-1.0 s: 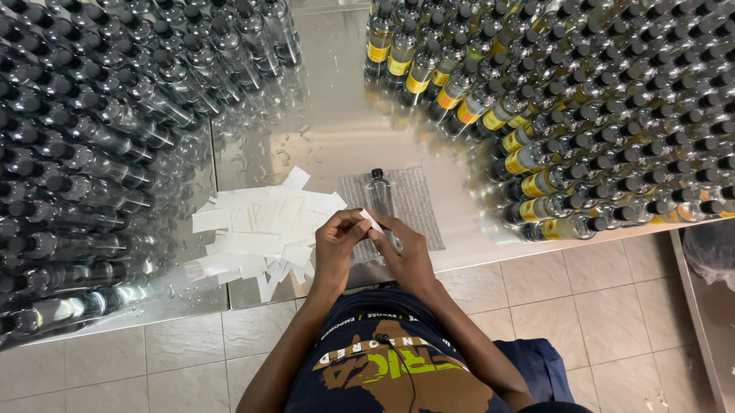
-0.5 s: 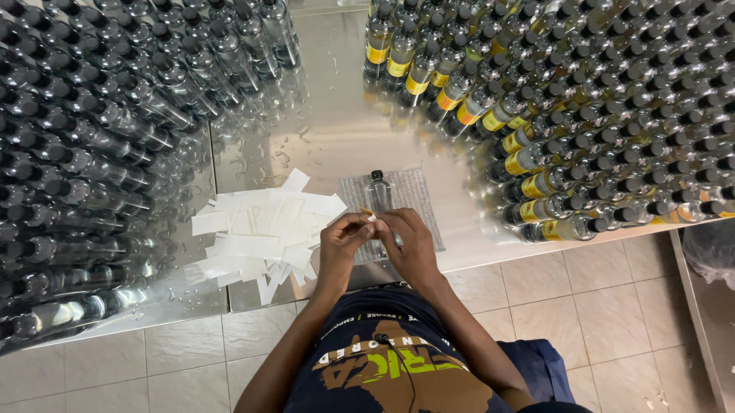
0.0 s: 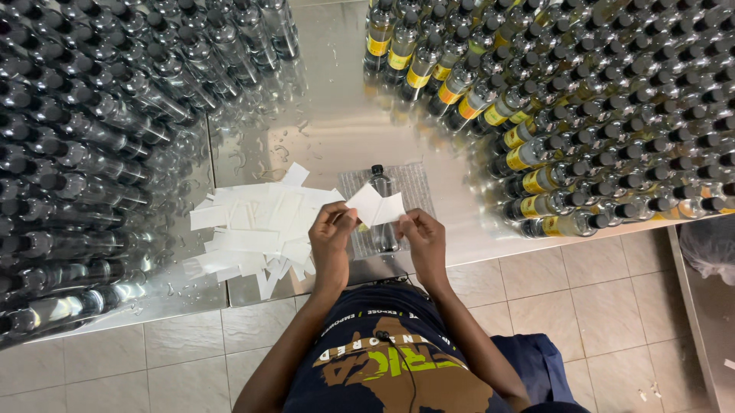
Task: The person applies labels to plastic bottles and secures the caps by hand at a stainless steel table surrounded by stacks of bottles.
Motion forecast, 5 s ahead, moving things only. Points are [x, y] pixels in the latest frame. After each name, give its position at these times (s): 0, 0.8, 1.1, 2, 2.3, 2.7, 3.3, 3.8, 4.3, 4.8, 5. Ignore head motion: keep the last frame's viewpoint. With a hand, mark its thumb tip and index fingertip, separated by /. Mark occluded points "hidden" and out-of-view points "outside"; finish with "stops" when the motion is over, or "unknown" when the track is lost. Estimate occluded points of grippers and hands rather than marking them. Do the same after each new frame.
yellow printed bottle label: [377, 210] [381, 231] [387, 215] [362, 210] [380, 207] [388, 200] [366, 216] [389, 228] [389, 212] stops
white label backing strip: [365, 202] [377, 232] [384, 215] [338, 219] [271, 223] hidden hidden hidden hidden hidden hidden
left hand: [352, 212]/[350, 212] [363, 220]/[360, 205] [382, 246]/[377, 213] [307, 207]/[314, 201] [232, 224]/[233, 219] [273, 219]/[276, 213] [353, 210]/[355, 211] [382, 229]/[377, 231] [377, 212]/[369, 212] stops
right hand: [403, 216]/[398, 229] [390, 221]/[385, 218] [396, 210]/[391, 208] [383, 218]/[380, 215] [422, 200]/[417, 198] [406, 202]/[404, 197] [413, 226]/[405, 215] [399, 226]/[401, 228] [391, 209]/[396, 212] stops

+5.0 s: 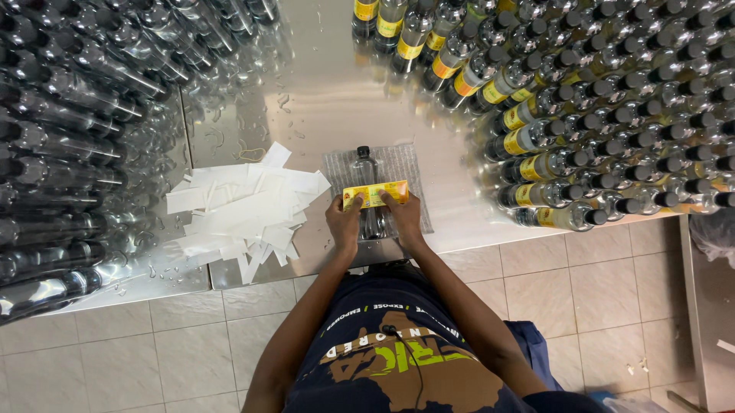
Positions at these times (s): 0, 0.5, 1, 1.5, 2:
left hand: [362, 194]/[357, 197] [362, 194]/[358, 197] [366, 193]/[359, 198] [370, 199]/[354, 195] [380, 216]/[362, 207]
right hand: [375, 191]/[382, 194] [376, 192]/[383, 194] [374, 193]/[383, 195] [376, 195]/[383, 195] [377, 213]/[392, 201]

